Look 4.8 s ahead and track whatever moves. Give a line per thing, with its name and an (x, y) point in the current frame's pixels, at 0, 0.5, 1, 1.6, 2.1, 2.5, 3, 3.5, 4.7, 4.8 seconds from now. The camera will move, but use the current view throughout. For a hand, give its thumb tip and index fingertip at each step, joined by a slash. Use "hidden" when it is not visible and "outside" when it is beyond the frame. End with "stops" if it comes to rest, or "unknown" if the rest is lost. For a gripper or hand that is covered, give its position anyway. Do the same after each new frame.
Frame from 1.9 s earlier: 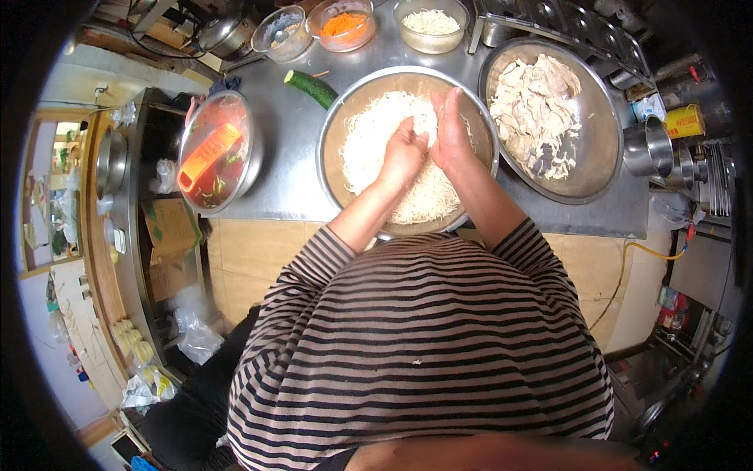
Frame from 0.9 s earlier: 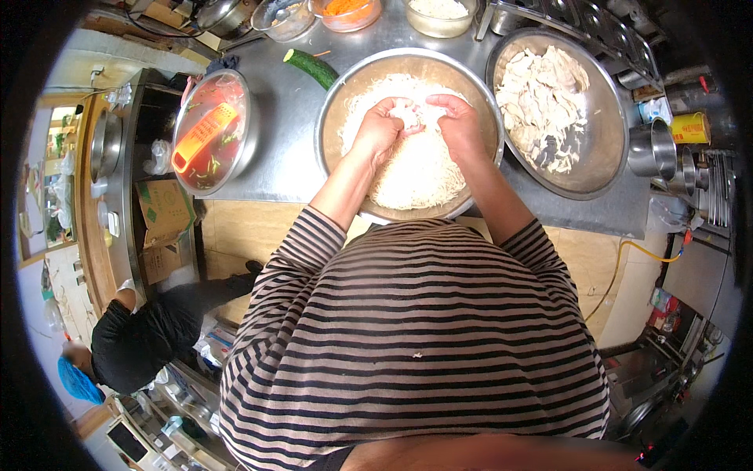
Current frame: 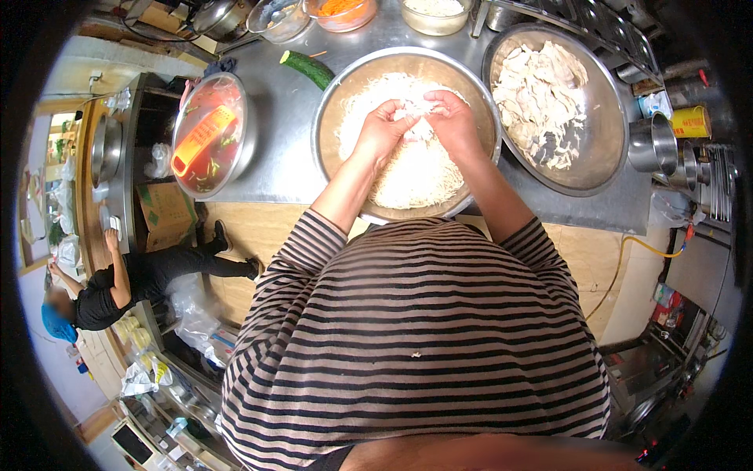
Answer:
pile of finely shredded chicken: (406, 145) (406, 145) (406, 145) (406, 145) (407, 141) (406, 140) (406, 140) (405, 140) (408, 135) (401, 128)
left hand: (410, 124)/(412, 110) (408, 124)/(409, 107) (408, 122)/(409, 107) (412, 119)/(409, 114) (402, 134)/(412, 123) (384, 131)/(385, 116) (399, 148)/(412, 137) (382, 149)/(378, 135) (324, 135)/(320, 130) (316, 132)/(313, 127)
right hand: (423, 115)/(422, 101) (420, 120)/(417, 105) (417, 119)/(417, 107) (428, 115)/(423, 95) (451, 124)/(434, 116) (440, 179)/(430, 170) (443, 140)/(439, 120) (452, 153)/(444, 141) (606, 179)/(616, 179) (608, 176)/(617, 180)

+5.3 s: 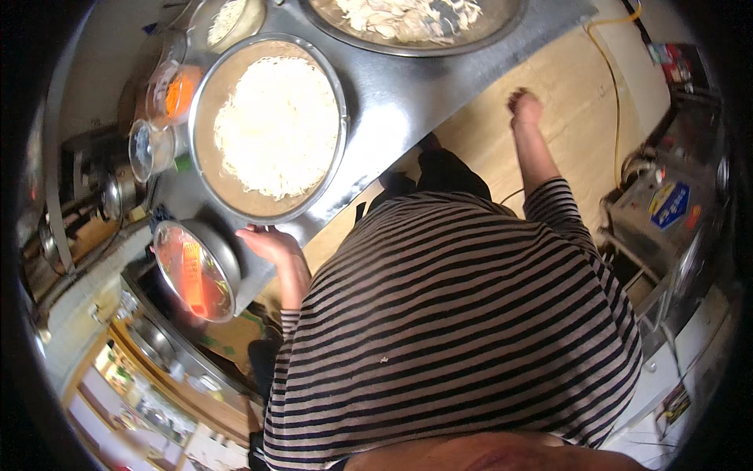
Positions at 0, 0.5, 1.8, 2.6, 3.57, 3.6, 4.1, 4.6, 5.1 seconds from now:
steel refrigerator door: hidden (451, 104) (538, 138) (545, 112) (524, 88) (525, 89) (495, 78) (479, 115) hidden
clear plastic bag of shredded food: hidden hidden (426, 75) (444, 97) (461, 202) (460, 211) (399, 333) (259, 419) (203, 367)
left hand: (239, 232)/(253, 222) (322, 251)/(326, 248) (430, 95)/(426, 85) (440, 124)/(436, 126) (441, 266)/(446, 265) (435, 271)/(442, 270) (339, 412)/(343, 403) (228, 453)/(229, 446) (173, 369)/(172, 363)
right hand: (520, 89)/(511, 84) (424, 125)/(432, 110) (543, 152)/(532, 161) (530, 147)/(521, 155) (509, 115)/(496, 123) (514, 119)/(501, 127) (473, 86)/(453, 88) (358, 109)/(368, 96) (343, 64)/(346, 39)

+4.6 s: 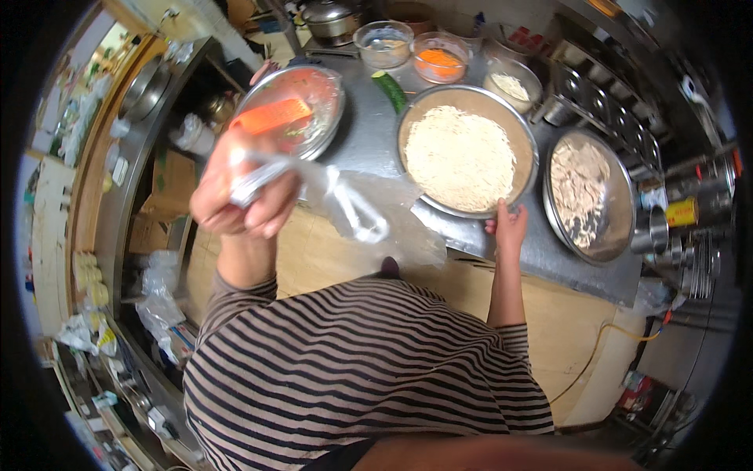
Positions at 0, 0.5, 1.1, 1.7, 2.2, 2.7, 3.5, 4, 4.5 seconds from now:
steel bowl of finely shredded chicken: (466, 151) (482, 161) (477, 156) stops
pile of finely shredded chicken: (460, 158) (474, 168) (470, 162) stops
clear plastic bag of shredded food: (371, 218) (320, 134) (353, 155) (354, 145) (366, 166) (363, 146) (371, 149) (371, 151) (374, 159)
left hand: (217, 177)/(237, 180) (297, 92)/(309, 91) (340, 159)/(345, 156) (299, 131)/(299, 136) (353, 139)/(330, 140) (281, 181)/(298, 166) (306, 185)/(310, 180) (324, 181)/(324, 182) (350, 191)/(347, 193)
right hand: (502, 208)/(508, 210) (537, 185)/(549, 180) (377, 145)/(374, 136) (405, 119)/(400, 117) (390, 153)/(380, 131) (426, 94)/(415, 97) (437, 87)/(431, 87) (380, 151)/(373, 147) (400, 124)/(395, 91)

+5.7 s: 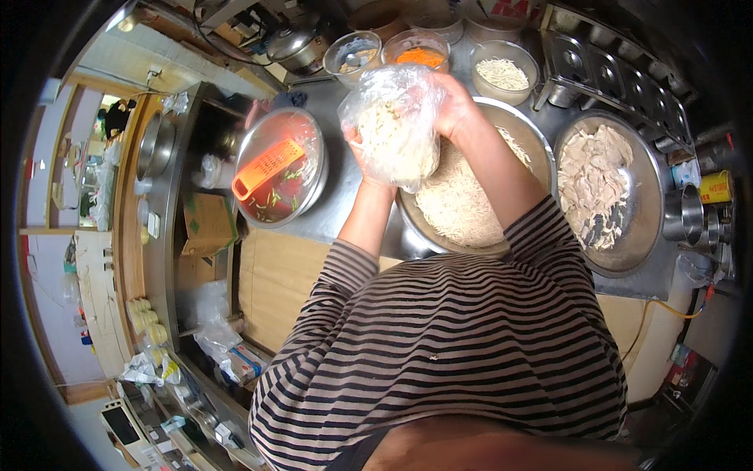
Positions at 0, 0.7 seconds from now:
clear plastic bag of shredded food: (394, 130) (447, 84)
left hand: (346, 124)/(382, 98) (433, 61)/(456, 54)
right hand: (428, 72)/(411, 73) (484, 54)/(492, 57)

